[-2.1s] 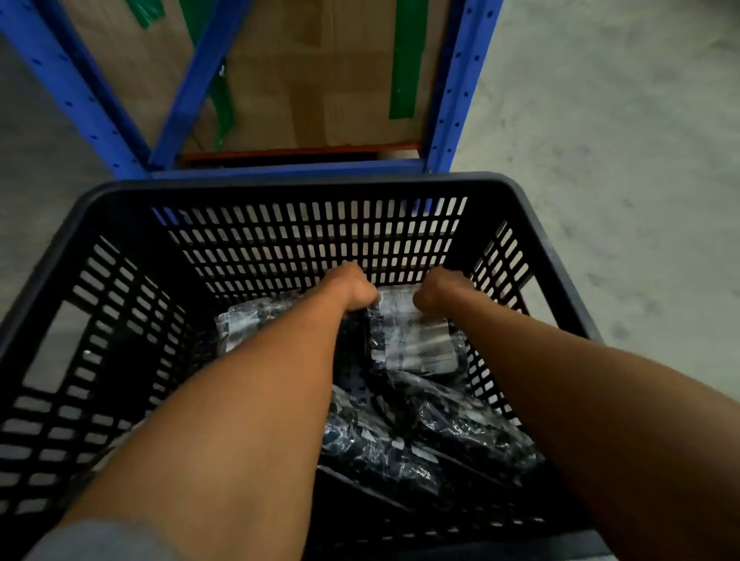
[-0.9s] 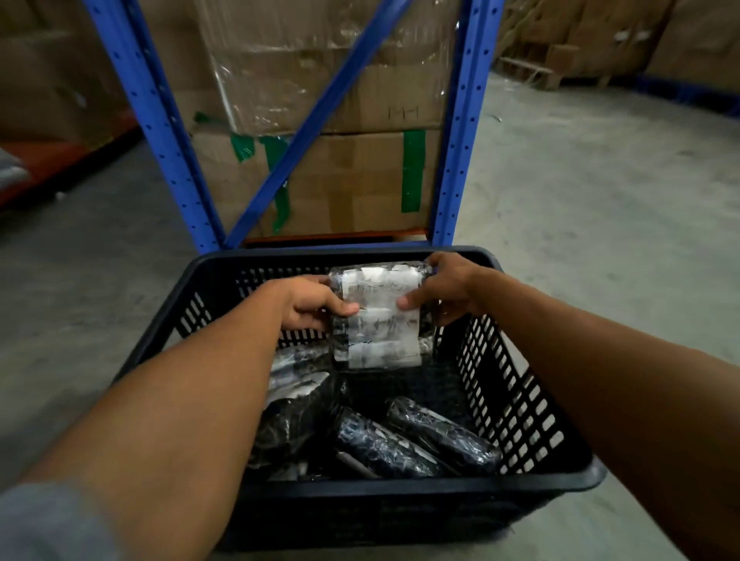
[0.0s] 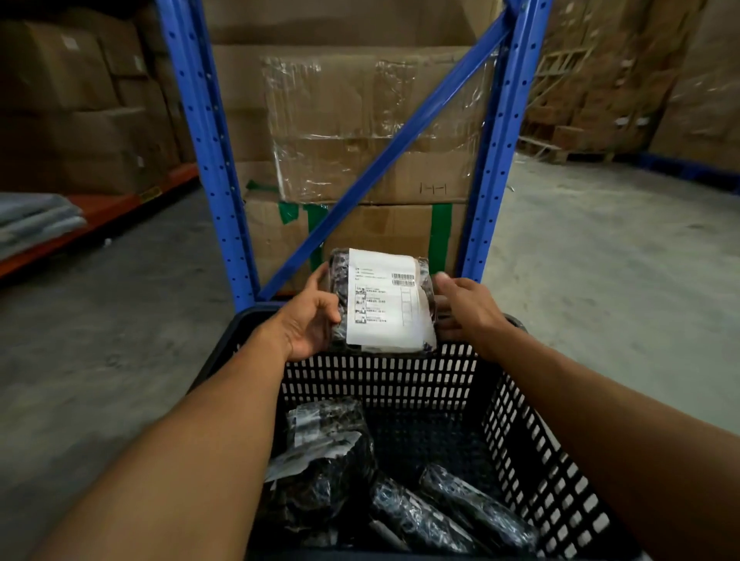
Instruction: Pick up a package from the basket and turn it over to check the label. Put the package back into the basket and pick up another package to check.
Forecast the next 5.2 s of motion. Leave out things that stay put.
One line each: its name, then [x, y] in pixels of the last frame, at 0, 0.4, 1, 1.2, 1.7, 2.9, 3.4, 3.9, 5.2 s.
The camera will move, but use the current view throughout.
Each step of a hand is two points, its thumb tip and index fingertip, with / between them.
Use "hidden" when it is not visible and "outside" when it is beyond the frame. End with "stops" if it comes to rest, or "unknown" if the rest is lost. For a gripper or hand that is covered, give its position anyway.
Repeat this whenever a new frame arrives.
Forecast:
black plastic-wrapped package with white label: [382, 302] [419, 354] [439, 415] [439, 413] [436, 421] [455, 453] stops
black plastic-wrapped package with white label: [478, 509] [478, 509] [478, 509] [478, 509] [478, 509] [480, 497] [410, 368] [409, 382] [432, 417]
left hand: [335, 323]/[343, 267] [366, 373]/[390, 361] [406, 416]/[398, 408] [419, 435]/[410, 426] [419, 448]/[403, 437] [444, 481]/[445, 467] [383, 293]/[393, 328] [392, 346]/[388, 358] [411, 433]/[408, 428]
right hand: [432, 281]/[434, 289] [436, 354]/[442, 335] [451, 421]/[461, 415] [446, 425]/[455, 415] [440, 442]/[455, 432] [523, 515]/[518, 510] [436, 308]/[433, 335] [425, 360]/[437, 372] [446, 418]/[466, 402]

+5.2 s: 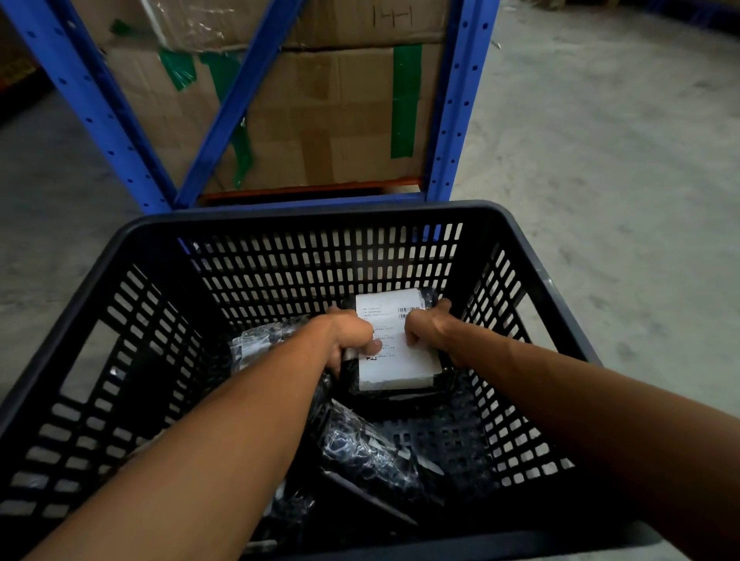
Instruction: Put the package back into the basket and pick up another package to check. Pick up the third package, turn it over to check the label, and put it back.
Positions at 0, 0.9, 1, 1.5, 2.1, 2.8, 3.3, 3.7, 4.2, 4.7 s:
black plastic-wrapped package with white label: [395, 341] [394, 364] [398, 366] [394, 452] stops
thick black plastic-wrapped package with white label: [254, 480] [254, 480] [254, 480] [172, 499] [313, 283] [284, 251] [322, 267] [392, 336] [401, 331] [400, 317]
black plastic-wrapped package with white label: [266, 345] [266, 345] [266, 345] [266, 345] [266, 345] [266, 345] [266, 345] [266, 345] [266, 345] [268, 372]
left hand: [375, 353]/[373, 346] [379, 348]/[364, 333] [368, 325]/[354, 310] [221, 404]/[190, 429] [295, 261]/[302, 264] [267, 209]/[305, 230] [276, 278]/[320, 264] [355, 340]/[355, 335] [375, 334]/[361, 318] [231, 330]/[219, 319]
right hand: [415, 333]/[438, 311] [404, 359]/[443, 307] [402, 336]/[427, 290] [252, 383]/[295, 400] [352, 218]/[374, 224] [363, 278]/[347, 219] [351, 247]/[358, 249] [393, 323]/[410, 316] [412, 328]/[426, 316] [266, 326]/[283, 326]

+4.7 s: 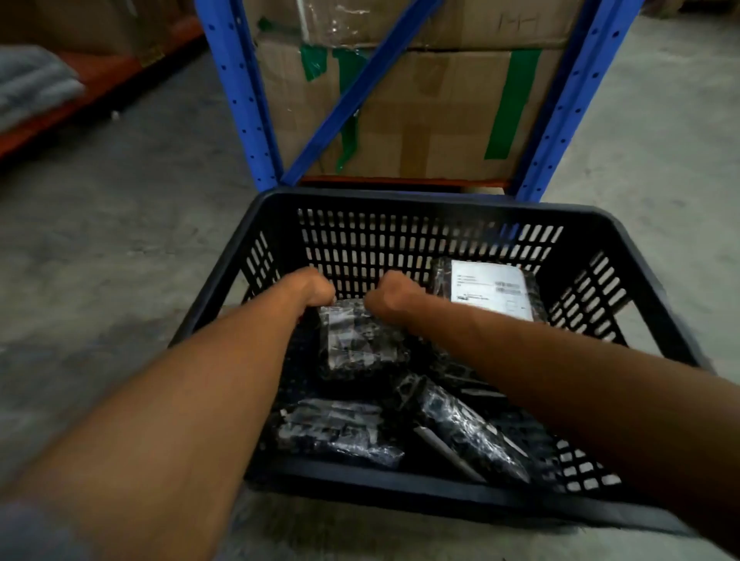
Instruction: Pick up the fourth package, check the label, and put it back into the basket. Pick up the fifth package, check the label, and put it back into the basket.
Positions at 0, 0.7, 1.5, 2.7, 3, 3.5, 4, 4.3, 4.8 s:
black plastic-wrapped package with white label: [361, 338] [339, 308] [381, 154] [333, 326] [332, 334] [333, 375] stops
black plastic-wrapped package with white label: [462, 430] [462, 430] [462, 430] [462, 430] [462, 430] [462, 430] [423, 415] [432, 392] [444, 247]
left hand: [329, 296]/[317, 286] [339, 297]/[334, 299] [329, 160]/[365, 155] [328, 333]/[314, 319] [330, 338]/[313, 322] [379, 324]/[360, 317] [416, 370]/[391, 362] [386, 300]/[365, 310] [401, 221]/[397, 225]
right hand: [364, 297]/[375, 300] [357, 303]/[366, 311] [440, 170]/[476, 106] [351, 343]/[365, 333] [351, 350]/[367, 337] [386, 339]/[391, 339] [463, 451]/[452, 429] [467, 353]/[471, 360] [514, 192]/[463, 227]

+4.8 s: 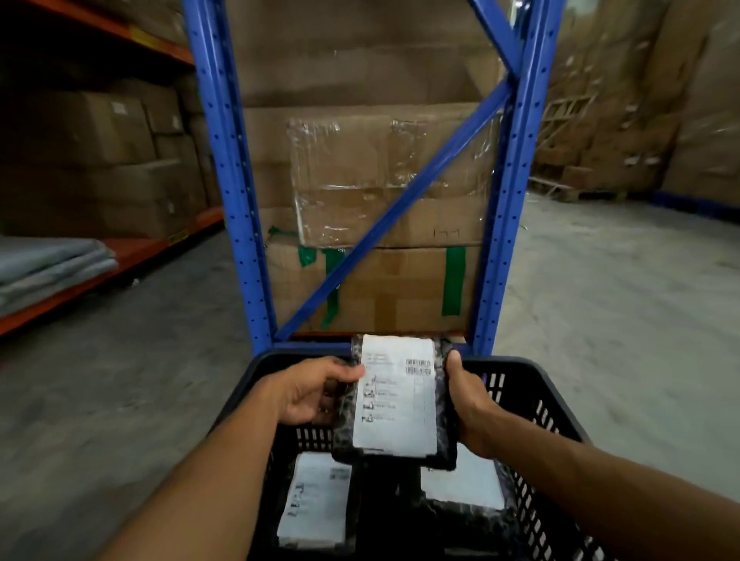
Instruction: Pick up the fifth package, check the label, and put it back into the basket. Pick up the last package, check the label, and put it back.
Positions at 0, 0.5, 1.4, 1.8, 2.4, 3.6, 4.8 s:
black plastic-wrapped package with white label: [397, 399] [317, 442] [303, 463] [310, 466] [304, 496] stops
black plastic-wrapped package with white label: outside outside outside outside outside [339, 425] [316, 456]
left hand: [367, 377]/[366, 378] [315, 434]/[314, 434] [304, 459]/[294, 455] [309, 466]/[301, 459] [297, 549]/[260, 549] [331, 426]/[321, 433] [304, 449]/[292, 436]
right hand: [452, 350]/[420, 377] [335, 426]/[354, 435] [326, 460]/[339, 467] [333, 467]/[344, 473] outside [364, 430]/[378, 434] [342, 461]/[356, 465]

